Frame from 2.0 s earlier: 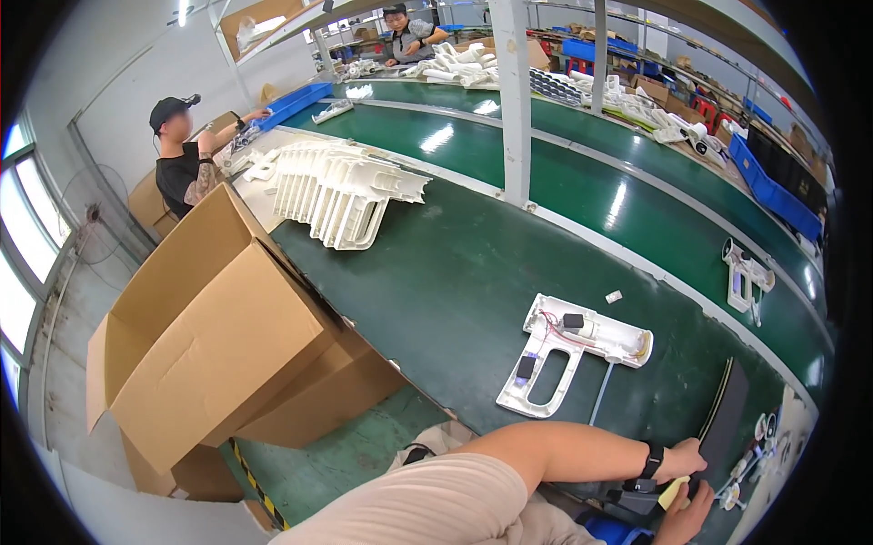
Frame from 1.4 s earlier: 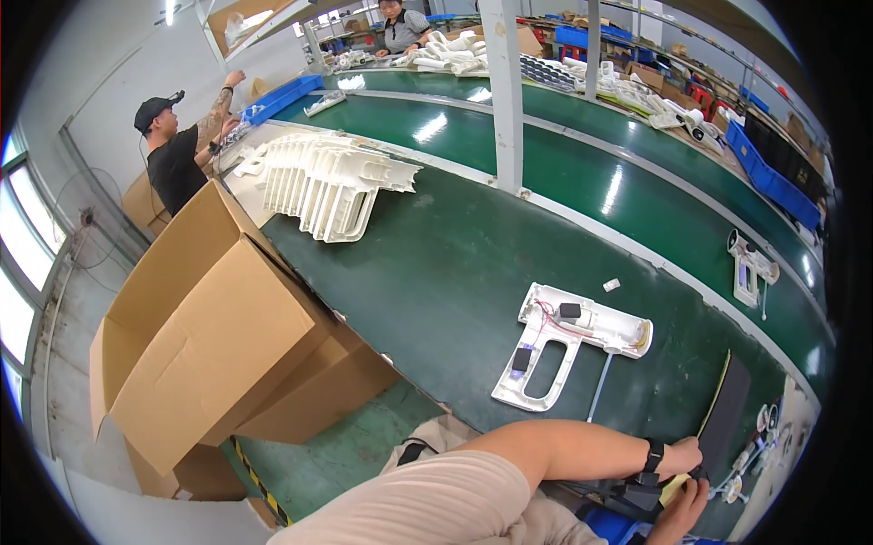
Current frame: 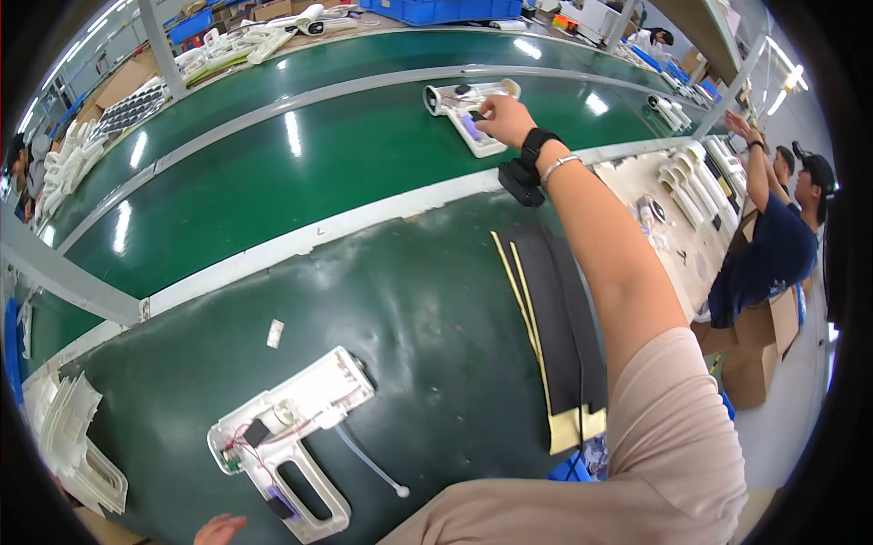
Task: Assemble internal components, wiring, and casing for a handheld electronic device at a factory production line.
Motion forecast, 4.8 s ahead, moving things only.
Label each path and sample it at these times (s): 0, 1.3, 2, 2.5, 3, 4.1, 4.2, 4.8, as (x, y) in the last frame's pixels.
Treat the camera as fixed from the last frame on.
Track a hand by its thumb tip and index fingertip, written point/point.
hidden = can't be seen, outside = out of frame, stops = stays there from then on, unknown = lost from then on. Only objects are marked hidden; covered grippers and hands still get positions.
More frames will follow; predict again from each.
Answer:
white gun-shaped casing with components: (284, 425) (284, 425) (227, 305) (243, 142) (261, 131) stops
white gun-shaped casing half: hidden hidden hidden hidden hidden (155, 471) (255, 473) (261, 441)
left hand: outside/(229, 524) (280, 520)/(233, 494) (233, 396)/(177, 360) (236, 184)/(208, 166) (220, 229)/(199, 202) (155, 482)/(119, 421) (239, 497)/(231, 436) (200, 401)/(174, 351)
right hand: (476, 127)/(482, 115) (594, 435)/(581, 400) (462, 502)/(446, 490) (457, 494)/(447, 489) (454, 485)/(447, 479) (421, 482)/(423, 473) (441, 496)/(443, 487) (606, 258)/(610, 240)

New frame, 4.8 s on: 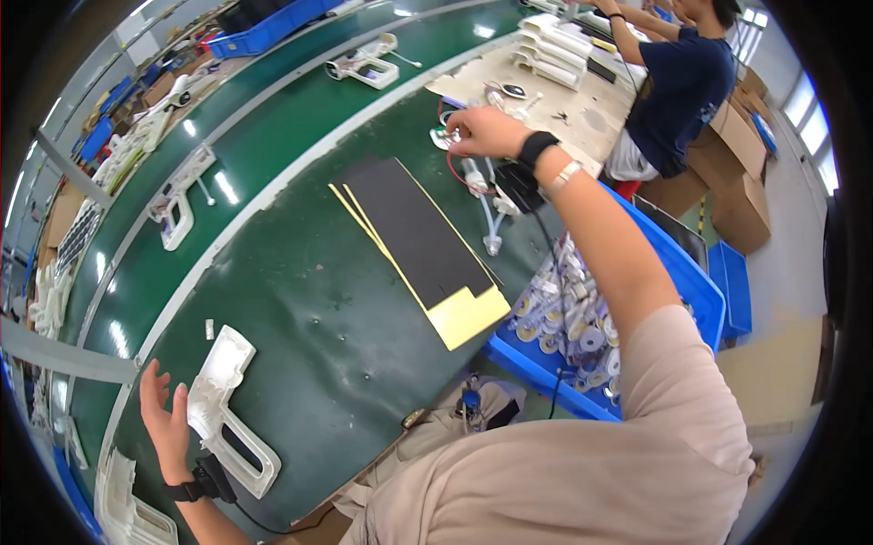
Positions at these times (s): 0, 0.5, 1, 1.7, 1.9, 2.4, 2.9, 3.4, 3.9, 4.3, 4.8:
wired motor, circuit board and battery assembly: (473, 174) (464, 135) (256, 335) (202, 396) (209, 375) (220, 363) (220, 372) (224, 405) (224, 400) (213, 396) (214, 402)
left hand: (179, 392)/(153, 361) (161, 430)/(144, 406) (212, 296)/(199, 234) (118, 379)/(139, 352) (128, 368)/(139, 345) (134, 352)/(142, 326) (129, 362)/(145, 348) (132, 368)/(154, 355) (123, 375)/(143, 350) (121, 366)/(140, 337) (114, 377)/(140, 339)
right hand: (450, 152)/(454, 135) (454, 80)/(456, 89) (223, 308)/(237, 291) (230, 415)/(231, 384) (236, 385)/(230, 358) (242, 378)/(241, 346) (245, 395)/(227, 353) (242, 399)/(233, 359) (245, 376)/(240, 365) (245, 406)/(254, 420) (249, 422)/(246, 383)

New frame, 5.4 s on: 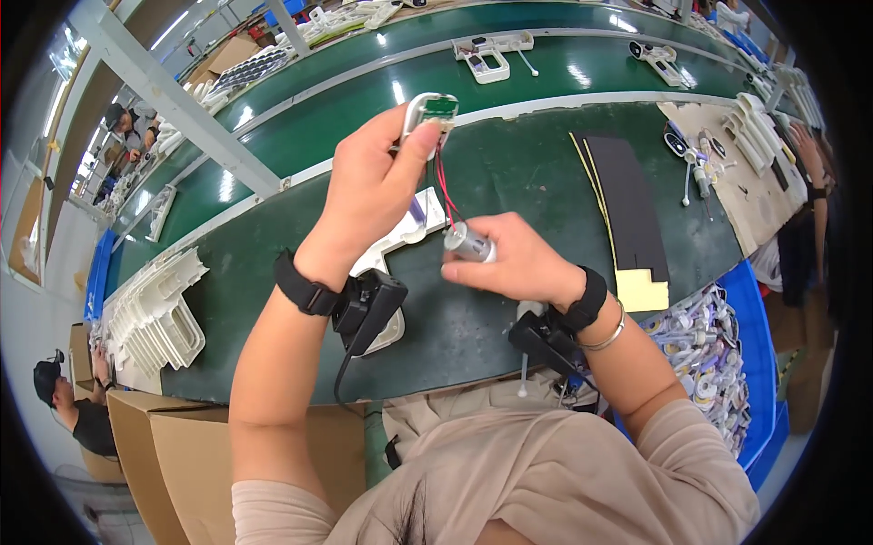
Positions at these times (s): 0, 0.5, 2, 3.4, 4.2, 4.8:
white gun-shaped casing half: (389, 248) (389, 248) (389, 248) (354, 274) (370, 270) (378, 276)
wired motor, circuit board and battery assembly: (457, 225) (405, 259) (377, 259) (366, 255) (367, 252) (368, 262)
left hand: (433, 126)/(439, 130) (321, 287)/(288, 244) (327, 287)/(311, 258) (368, 309)/(366, 291) (348, 305)/(344, 280) (362, 321)/(359, 303)
right hand: (447, 274)/(445, 258) (425, 260)/(405, 231) (382, 265)/(388, 243) (374, 264)/(358, 266) (372, 265)/(369, 265) (368, 270)/(367, 271)

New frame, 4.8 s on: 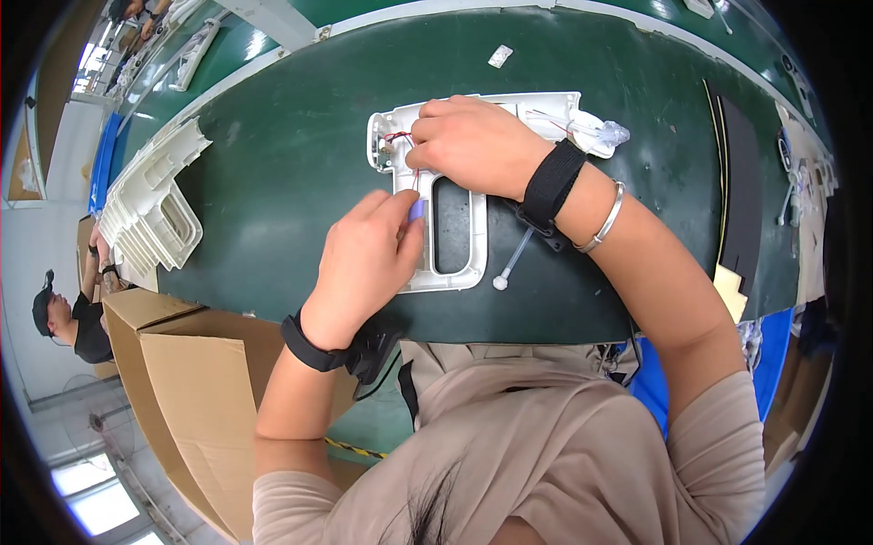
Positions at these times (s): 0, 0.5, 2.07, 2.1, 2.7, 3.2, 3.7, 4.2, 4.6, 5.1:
white gun-shaped casing half: (450, 174) (445, 185) (433, 165) (433, 165) (495, 179) (496, 179) (489, 184) (491, 197) (502, 198) (496, 186)
wired motor, circuit board and battery assembly: (430, 147) (430, 155) (515, 155) (513, 156) (509, 147) (510, 151) (504, 150) (567, 152) (556, 151) (530, 146)
left hand: (416, 233)/(414, 206) (405, 234)/(407, 191) (569, 152)/(565, 135) (568, 162)/(565, 137) (464, 198)/(449, 131) (465, 202)/(458, 137) (463, 203)/(456, 138) (548, 158)/(548, 149) (537, 154)/(541, 150) (511, 143)/(536, 100)
right hand: (434, 162)/(431, 161) (446, 156)/(425, 138) (579, 155)/(587, 109) (576, 152)/(585, 112) (579, 109)/(610, 130) (586, 124)/(610, 138) (591, 142)/(619, 125) (610, 158)/(592, 131) (596, 188)/(578, 163) (591, 203)/(574, 177)

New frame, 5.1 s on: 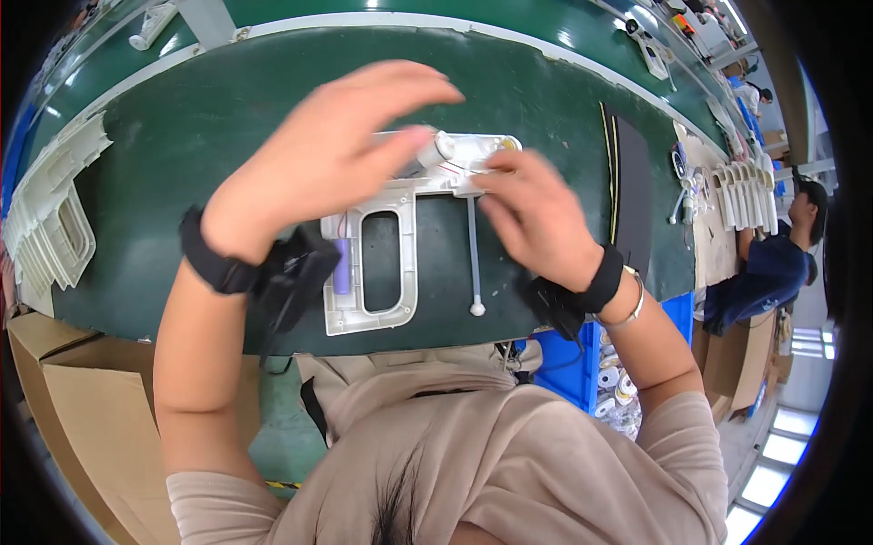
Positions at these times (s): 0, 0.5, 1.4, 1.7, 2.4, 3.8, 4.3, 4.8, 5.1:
white gun-shaped casing half: (398, 195) (398, 195) (406, 191) (393, 194) (381, 142) stops
wired motor, circuit board and battery assembly: (430, 157) (413, 137) (401, 160) (403, 163) (385, 115) stops
small black foam pad: hidden hidden hidden hidden hidden (468, 122) (379, 114) stops
black foam sheet with yellow backing: (629, 198) (629, 198) (629, 198) (629, 198) (629, 198) (629, 198) (629, 198) (629, 198) (638, 212)
left hand: (416, 152)/(445, 112) (374, 180)/(368, 165) (390, 188)/(411, 122) (393, 185)/(410, 128) (385, 119)/(416, 67) (519, 347)/(546, 287) (470, 367)/(483, 317) (606, 234)/(600, 230) (609, 244)/(603, 249)
right hand: (488, 210)/(472, 186) (433, 146)/(431, 121) (507, 177)/(511, 155) (448, 200)/(440, 194) (582, 282)/(589, 269) (483, 145)/(477, 98) (386, 124)/(381, 94) (626, 266)/(631, 254) (609, 279)/(622, 255)

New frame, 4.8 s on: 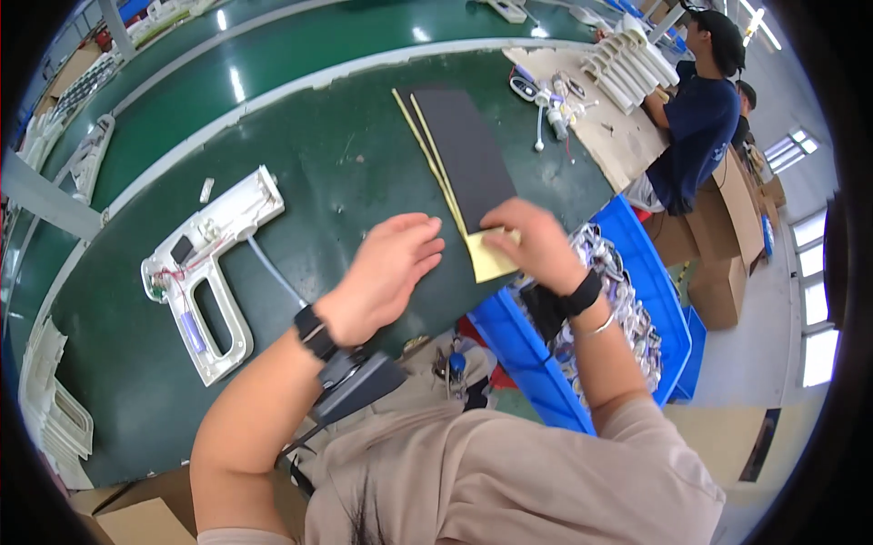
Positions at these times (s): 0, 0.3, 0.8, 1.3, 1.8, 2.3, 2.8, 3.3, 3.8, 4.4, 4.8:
white gun-shaped casing half: (207, 256) (207, 256) (207, 256) (207, 256) (207, 256) (207, 256) (204, 267) (208, 125) (261, 45) (273, 38) (273, 38)
white gun-shaped casing with components: (90, 157) (90, 157) (90, 157) (90, 157) (90, 157) (90, 157) (90, 157) (90, 157) (90, 157) (135, 97) (141, 88)
wired motor, circuit board and battery assembly: (195, 243) (195, 243) (195, 243) (195, 243) (195, 243) (195, 243) (195, 243) (208, 105) (263, 36) (281, 27) (281, 27)
small black foam pad: (181, 249) (181, 249) (181, 249) (181, 249) (181, 249) (181, 249) (181, 249) (193, 103) (248, 36) (268, 26) (268, 26)
small black foam pad: hidden hidden (472, 242) (504, 197) (196, 327) (199, 326) hidden hidden hidden hidden hidden
left hand: (429, 226)/(432, 223) (464, 224)/(463, 232) (463, 210)/(455, 223) (460, 248)/(440, 235) (277, 438)/(271, 416) (269, 422)/(265, 408) (264, 350)/(190, 326) (204, 182)/(169, 154) (270, 75)/(237, 67) (161, 127)/(133, 150) (159, 139)/(133, 137)
right hand: (490, 235)/(488, 221) (485, 256)/(485, 226) (481, 258)/(476, 236) (498, 222)/(494, 178) (194, 344)/(198, 317) (198, 352)/(212, 328) (258, 315)/(252, 288) (318, 259)/(315, 247) (338, 268)/(335, 257) (342, 277)/(336, 265) (335, 273)/(332, 264)

